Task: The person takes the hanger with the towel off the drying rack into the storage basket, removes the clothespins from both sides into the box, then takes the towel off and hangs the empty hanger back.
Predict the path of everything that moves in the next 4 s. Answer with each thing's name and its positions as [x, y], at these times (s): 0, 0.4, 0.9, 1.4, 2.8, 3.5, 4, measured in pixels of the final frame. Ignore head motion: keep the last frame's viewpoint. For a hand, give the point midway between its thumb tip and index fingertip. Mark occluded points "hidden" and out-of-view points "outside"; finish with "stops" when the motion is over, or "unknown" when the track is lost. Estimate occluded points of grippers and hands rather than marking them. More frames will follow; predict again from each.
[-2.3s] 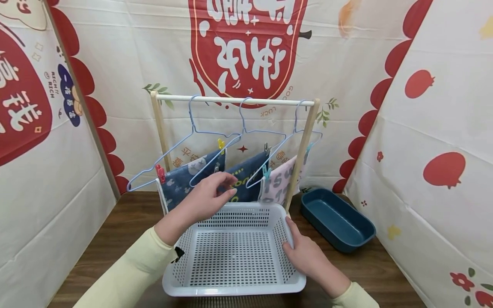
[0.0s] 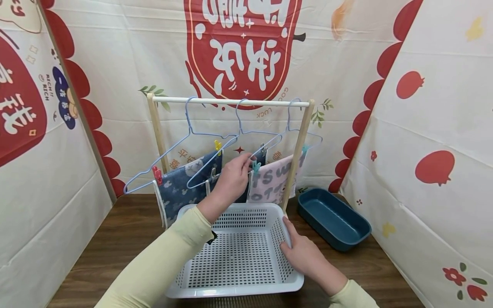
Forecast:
light blue wire hanger: [288, 132] [284, 124] [280, 118] [269, 116] [247, 110] [246, 118] [244, 128]
pink towel with gray letters: [271, 182] [269, 179] [266, 177] [260, 175] [245, 175] [242, 186] [240, 194]
teal clothespin: [305, 150] [304, 144] [298, 141] [292, 137] [279, 133] [281, 139] [281, 149]
teal clothespin: [257, 168] [253, 163] [247, 160] [235, 158] [211, 160] [206, 167] [201, 175]
left hand: [261, 159] [256, 155] [249, 151] [237, 150] [210, 151] [203, 158] [199, 167]

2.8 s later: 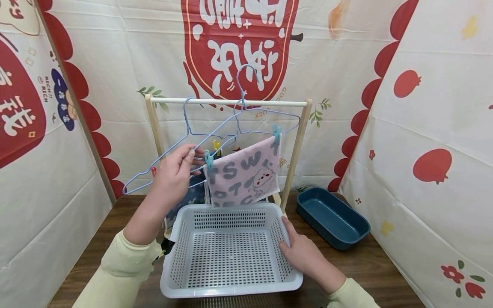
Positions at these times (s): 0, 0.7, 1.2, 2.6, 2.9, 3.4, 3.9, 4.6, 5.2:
light blue wire hanger: [244, 110] [244, 118] [241, 127] [242, 168] [242, 175] [239, 181] [239, 186] [239, 191] [238, 191]
pink towel with gray letters: [243, 175] [241, 186] [239, 193] [235, 227] [235, 232] [233, 238] [233, 243] [234, 247] [234, 248]
teal clothespin: [277, 133] [279, 139] [278, 149] [278, 197] [277, 203] [274, 208] [274, 214] [272, 220] [271, 219]
teal clothespin: [209, 160] [204, 167] [199, 175] [196, 206] [196, 209] [194, 215] [195, 220] [196, 225] [196, 225]
left hand: [208, 151] [202, 158] [198, 167] [195, 199] [195, 202] [194, 208] [195, 212] [196, 217] [196, 217]

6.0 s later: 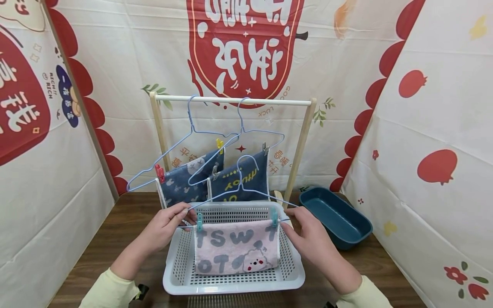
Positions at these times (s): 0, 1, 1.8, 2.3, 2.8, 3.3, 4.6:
right hand: [291, 220] [282, 213] stops

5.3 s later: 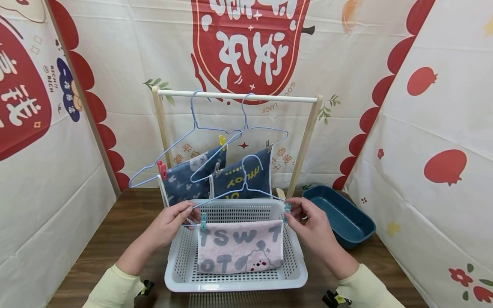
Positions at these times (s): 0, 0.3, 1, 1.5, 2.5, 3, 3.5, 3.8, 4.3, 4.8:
teal clothespin: [287, 210] [295, 205] [315, 190] [318, 191] [314, 195] hidden hidden hidden hidden hidden
right hand: [294, 210] [302, 205] [320, 190] [323, 190] [321, 194] [320, 201] [318, 204] [318, 204] [318, 204] [318, 198]

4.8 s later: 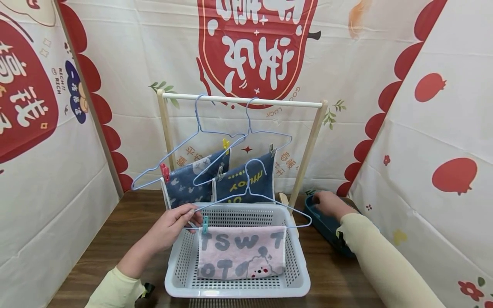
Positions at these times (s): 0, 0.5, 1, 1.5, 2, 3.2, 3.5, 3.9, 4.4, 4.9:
right hand: [321, 204] [315, 192] [305, 187] [277, 210] [243, 228] [215, 225] stops

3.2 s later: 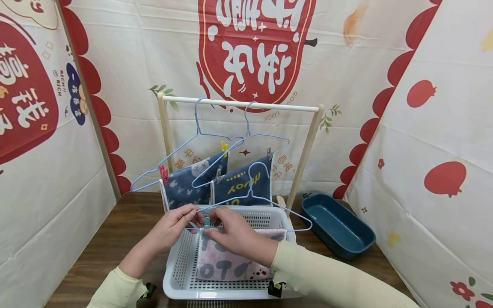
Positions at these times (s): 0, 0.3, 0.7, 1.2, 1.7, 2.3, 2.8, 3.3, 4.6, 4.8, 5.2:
teal clothespin: [206, 223] [206, 222] [207, 223] [207, 227] [206, 230] [207, 224] [211, 218] [215, 219] [234, 221] [241, 220] [254, 210]
right hand: [213, 226] [212, 225] [213, 227] [215, 227] [214, 228] [215, 223] [217, 222] [220, 222] [238, 221] [243, 220] [259, 212]

